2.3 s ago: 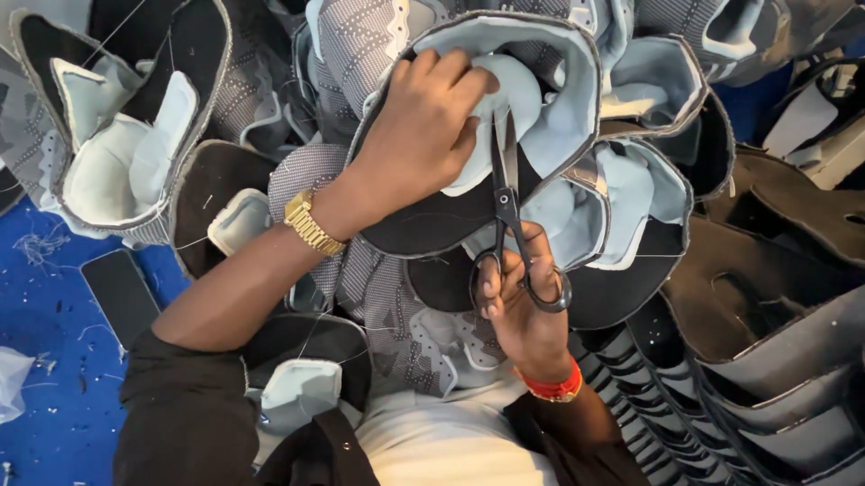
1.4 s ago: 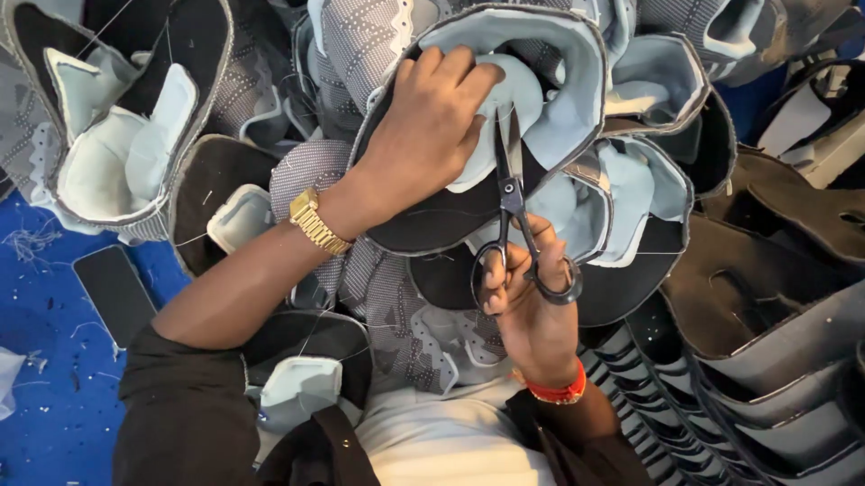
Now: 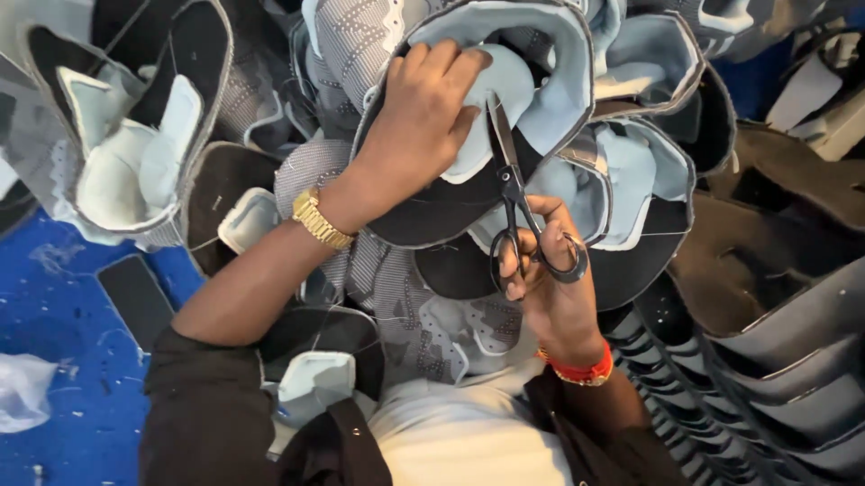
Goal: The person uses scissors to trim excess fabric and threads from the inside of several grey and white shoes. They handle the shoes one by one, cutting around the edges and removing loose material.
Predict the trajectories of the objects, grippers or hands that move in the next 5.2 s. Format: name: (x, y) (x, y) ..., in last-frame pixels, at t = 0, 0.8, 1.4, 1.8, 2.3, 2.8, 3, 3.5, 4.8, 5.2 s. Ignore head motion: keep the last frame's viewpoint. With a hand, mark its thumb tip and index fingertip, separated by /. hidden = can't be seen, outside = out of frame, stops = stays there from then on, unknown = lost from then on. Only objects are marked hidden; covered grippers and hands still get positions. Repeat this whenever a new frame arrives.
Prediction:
black-handled scissors: (511, 181) (519, 180) (504, 197) (508, 199) (509, 195) (495, 185) stops
left hand: (469, 116)/(486, 65) (473, 115)/(487, 68) (446, 104)/(465, 81) (475, 115)/(484, 105) (462, 99)/(477, 75) (448, 96)/(465, 82) (469, 107)/(474, 89) (454, 103)/(467, 83) (458, 109)/(467, 105) (450, 103)/(464, 80)
right hand: (559, 226)/(525, 205) (544, 243)/(522, 206) (560, 244)/(519, 221) (553, 256)/(515, 225) (558, 250)/(519, 221) (551, 233)/(511, 212) (552, 230)/(511, 211) (550, 229)/(511, 211) (548, 232)/(509, 214) (540, 233)/(503, 212)

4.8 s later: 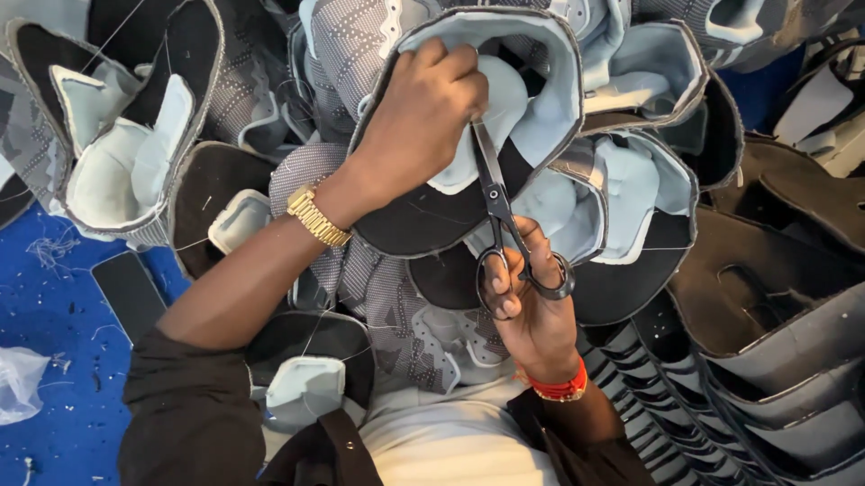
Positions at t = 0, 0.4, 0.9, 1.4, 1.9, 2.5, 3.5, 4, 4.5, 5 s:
black-handled scissors: (496, 197) (491, 195) (497, 207) (496, 206) (486, 191) (511, 230) (460, 214) (436, 234) (442, 231) (430, 227)
grey shoe upper with pale lining: (465, 131) (465, 130) (464, 130) (462, 128) (461, 127) (461, 147) (457, 75) stops
left hand: (463, 112)/(472, 109) (455, 107)/(470, 84) (475, 110)/(478, 97) (458, 104)/(471, 98) (451, 103)/(470, 93) (455, 109)/(465, 95) (391, 138)/(387, 92) (385, 131)/(375, 130) stops
right hand: (549, 244)/(510, 223) (541, 244)/(504, 221) (551, 263)/(510, 236) (549, 261)/(510, 235) (528, 246)/(501, 219) (493, 294)/(508, 256) (472, 293)/(475, 242) (483, 296)/(457, 251) (482, 293)/(460, 250) (475, 288)/(447, 250)

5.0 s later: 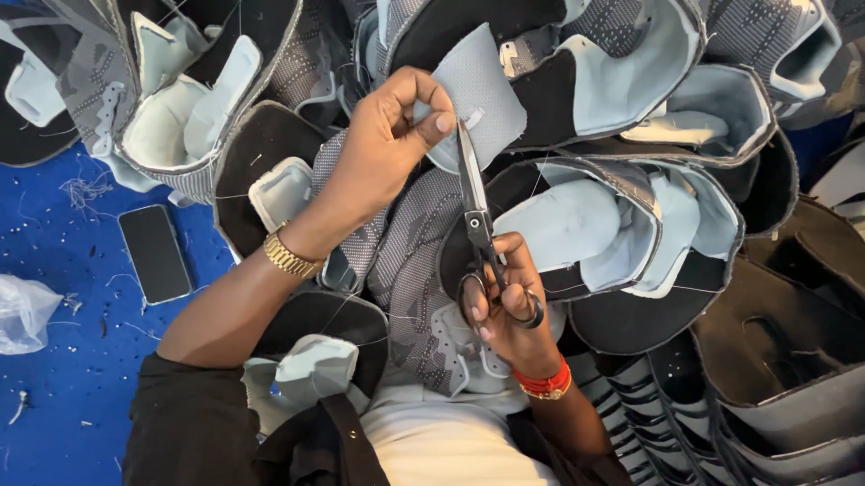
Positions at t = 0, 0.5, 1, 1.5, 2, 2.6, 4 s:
black-handled scissors: (478, 225) (506, 232) (523, 245) (520, 223) (524, 225) (522, 227) (510, 218)
left hand: (454, 118)/(442, 118) (437, 99)/(430, 101) (481, 141)/(446, 121) (471, 134)/(435, 119) (464, 134)/(430, 119) (462, 135)/(430, 120) (460, 153)/(452, 95)
right hand: (517, 293)/(490, 251) (549, 301)/(519, 252) (478, 296)/(533, 261) (500, 284)/(534, 237) (490, 280)/(532, 239) (491, 283)/(526, 242) (498, 270)/(525, 225)

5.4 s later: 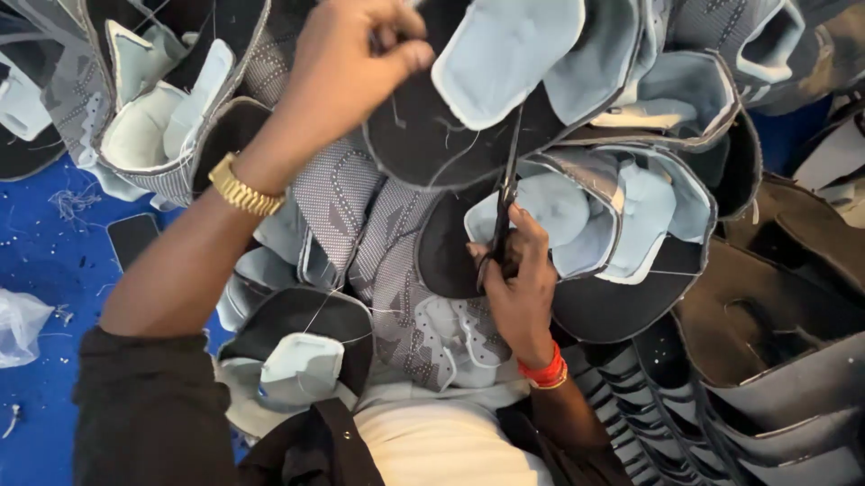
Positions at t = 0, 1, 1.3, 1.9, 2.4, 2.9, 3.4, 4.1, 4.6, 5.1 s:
black-handled scissors: (507, 193) (499, 184) (612, 207) (524, 200) (533, 189) (484, 182) (499, 232) (523, 208) (520, 216) (531, 196)
grey shoe upper with pale lining: (500, 68) outside outside (513, 56) (515, 93) (527, 81) (542, 55) (549, 42) (549, 39) (555, 50)
left hand: (428, 53)/(409, 17) (441, 38)/outside outside (418, 20)/outside (448, 116)/(467, 45) (453, 125)/(480, 42) (455, 138)/(468, 21) (456, 155)/(476, 29) (449, 155)/(482, 27) (445, 154)/(487, 39)
right hand: (491, 257)/(513, 208) (485, 223)/(527, 183) (521, 238)/(587, 225) (476, 242)/(516, 221) (492, 240)/(532, 210) (459, 241)/(493, 198) (500, 304)/(508, 223) (555, 293)/(510, 197) (557, 298)/(506, 207) (586, 277)/(509, 191)

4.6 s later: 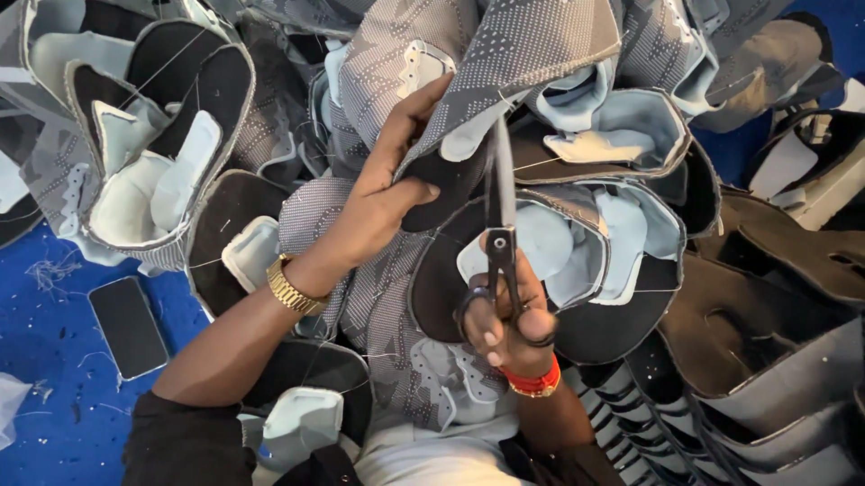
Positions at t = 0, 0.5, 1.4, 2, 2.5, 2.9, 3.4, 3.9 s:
black-handled scissors: (500, 244) (507, 225) (498, 220) (479, 207) (502, 235) (469, 247) (464, 241) (493, 232)
grey shoe upper with pale lining: (507, 89) (513, 98) (506, 96) (457, 95) (426, 105) (422, 109) (422, 101) (405, 50)
left hand: (428, 195)/(447, 82) (425, 195)/(452, 92) (423, 191)/(447, 96) (365, 119)/(411, 105) (376, 145)/(429, 112) (368, 151)/(427, 104) (358, 151)/(423, 110) (322, 64)/(331, 26)
right hand: (543, 318)/(486, 236) (566, 295)/(487, 221) (529, 309)/(485, 228) (461, 265)/(490, 201) (473, 291)/(512, 229) (440, 312)/(483, 245) (429, 310)/(476, 247) (454, 269)/(497, 230)

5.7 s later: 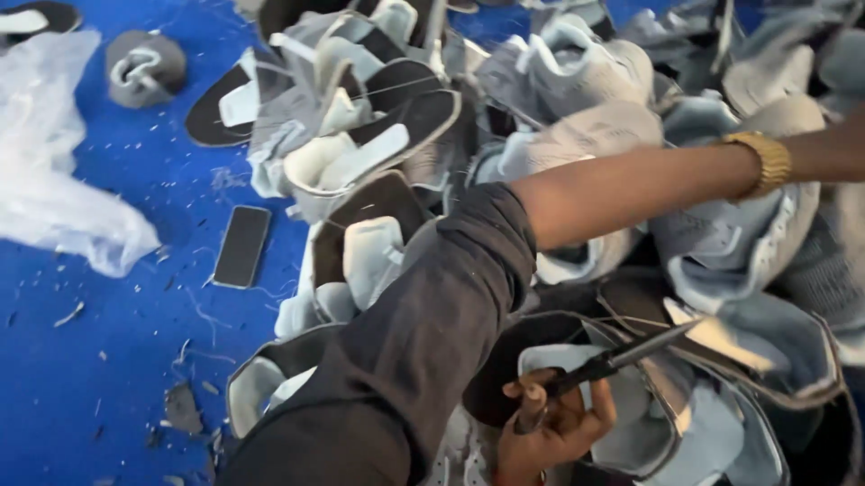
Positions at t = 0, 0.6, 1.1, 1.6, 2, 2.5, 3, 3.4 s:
black-handled scissors: (595, 369) (572, 403) (735, 334) (751, 268) (672, 392) (516, 363) (504, 351) (505, 342)
grey shoe upper with pale lining: hidden (719, 132) (679, 109) (554, 73) (531, 230) (531, 231) (538, 238) (543, 240)
right hand: (541, 381)/(594, 372) (514, 412)/(576, 417) (755, 421)/(748, 336) (719, 289)/(762, 263) (591, 413)/(668, 395) (509, 452)/(517, 370) (526, 430)/(505, 365) (533, 418)/(506, 359)

